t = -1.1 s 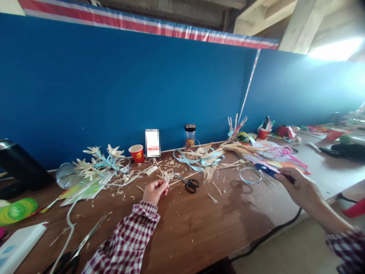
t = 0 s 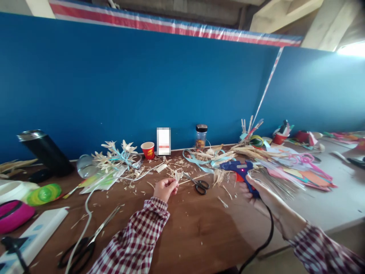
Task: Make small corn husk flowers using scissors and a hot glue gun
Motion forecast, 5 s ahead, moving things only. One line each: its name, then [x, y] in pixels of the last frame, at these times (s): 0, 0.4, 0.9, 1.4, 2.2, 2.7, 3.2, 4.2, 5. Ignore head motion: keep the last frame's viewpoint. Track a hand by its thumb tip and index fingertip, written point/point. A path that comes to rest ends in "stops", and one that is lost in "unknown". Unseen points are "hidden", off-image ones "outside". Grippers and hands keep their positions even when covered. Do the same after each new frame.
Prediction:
blue hot glue gun: [242, 172] [212, 163] [201, 167] [206, 166] [202, 170] [201, 170] [200, 172] [195, 179] [194, 180]
right hand: [245, 180]/[248, 182] [214, 168]/[211, 170] [204, 173]/[205, 180] [203, 175]/[205, 178] [201, 177]/[202, 184] [202, 175]/[201, 188] [200, 178]/[199, 188] [193, 189]/[191, 191] [192, 189]/[193, 193]

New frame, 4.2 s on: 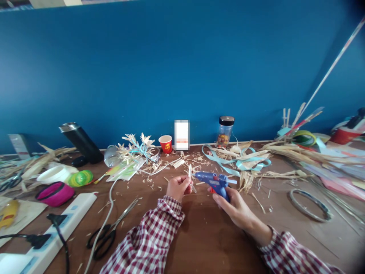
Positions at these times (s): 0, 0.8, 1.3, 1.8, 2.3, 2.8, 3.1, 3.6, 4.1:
right hand: [215, 195]/[212, 196] [213, 195]/[214, 198] [213, 195]/[214, 199] [213, 195]/[216, 200] [214, 194]/[215, 199] [214, 195]/[217, 201] stops

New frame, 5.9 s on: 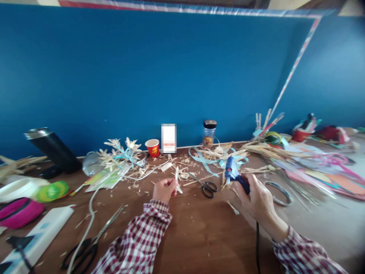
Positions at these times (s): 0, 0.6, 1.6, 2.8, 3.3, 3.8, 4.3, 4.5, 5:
blue hot glue gun: [235, 174] [277, 191] [279, 196] stops
small corn husk flower: [177, 180] [177, 178] [179, 177] [184, 178] stops
left hand: [179, 180]/[178, 183] [179, 180]/[178, 180] [179, 181]/[179, 182] [185, 184]/[184, 184] stops
right hand: [237, 183]/[240, 177] [279, 199]/[286, 196] [184, 190]/[182, 192] [186, 180]/[189, 183] stops

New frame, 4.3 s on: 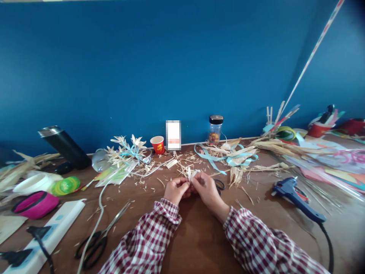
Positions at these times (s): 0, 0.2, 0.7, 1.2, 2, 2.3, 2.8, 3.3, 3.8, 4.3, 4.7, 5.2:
small corn husk flower: [190, 174] [190, 174] [189, 174] [189, 174] [190, 174] [190, 174] [191, 175] [191, 175] [172, 166] [169, 165] [169, 165] [166, 166]
small black scissors: [218, 185] [218, 185] [218, 185] [218, 185] [218, 185] [218, 185] [218, 185] [218, 185] [218, 185] [218, 185] [205, 186] hidden
left hand: [191, 182]/[190, 181] [192, 181]/[190, 181] [192, 181]/[189, 181] [192, 180]/[189, 182] [191, 180]/[189, 182] [191, 180]/[189, 181] [191, 180]/[189, 181] [192, 181]/[190, 181] [176, 171]/[173, 173] [171, 170]/[170, 171] stops
right hand: [191, 178]/[194, 181] [191, 178]/[194, 181] [191, 178]/[194, 181] [191, 178]/[192, 180] [191, 179]/[192, 182] [191, 179]/[192, 184] [191, 180]/[192, 184] [191, 179]/[193, 184] [208, 164]/[209, 169] [227, 167]/[224, 173] [214, 188]/[209, 183] [210, 174]/[204, 172]

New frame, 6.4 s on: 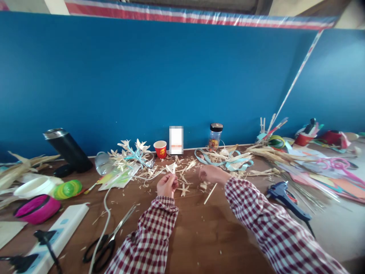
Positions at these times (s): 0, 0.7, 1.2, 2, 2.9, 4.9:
small corn husk flower: [172, 169] [172, 169] [180, 172] [188, 176] [188, 175] [184, 187]
left hand: [175, 173]/[174, 176] [175, 174]/[174, 175] [184, 175]/[181, 178] [190, 180]/[190, 180] [190, 181]/[190, 180] [181, 191]/[181, 192]
right hand: [204, 177]/[201, 178] [201, 184]/[197, 182] [198, 173]/[196, 173] [192, 185]/[191, 188] [191, 186]/[191, 187] [190, 195]/[191, 195]

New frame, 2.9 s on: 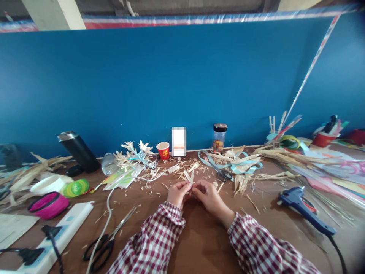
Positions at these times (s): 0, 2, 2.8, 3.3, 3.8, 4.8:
small corn husk flower: [189, 177] [185, 190] [186, 185] [186, 183] [187, 183] [180, 190]
left hand: [192, 183]/[191, 182] [183, 194]/[183, 195] [185, 189]/[184, 189] [185, 189]/[184, 189] unknown
right hand: [192, 189]/[192, 190] [192, 198]/[193, 198] [194, 195]/[194, 196] [193, 196]/[193, 197] [193, 196]/[193, 199] [191, 201]/[190, 204]

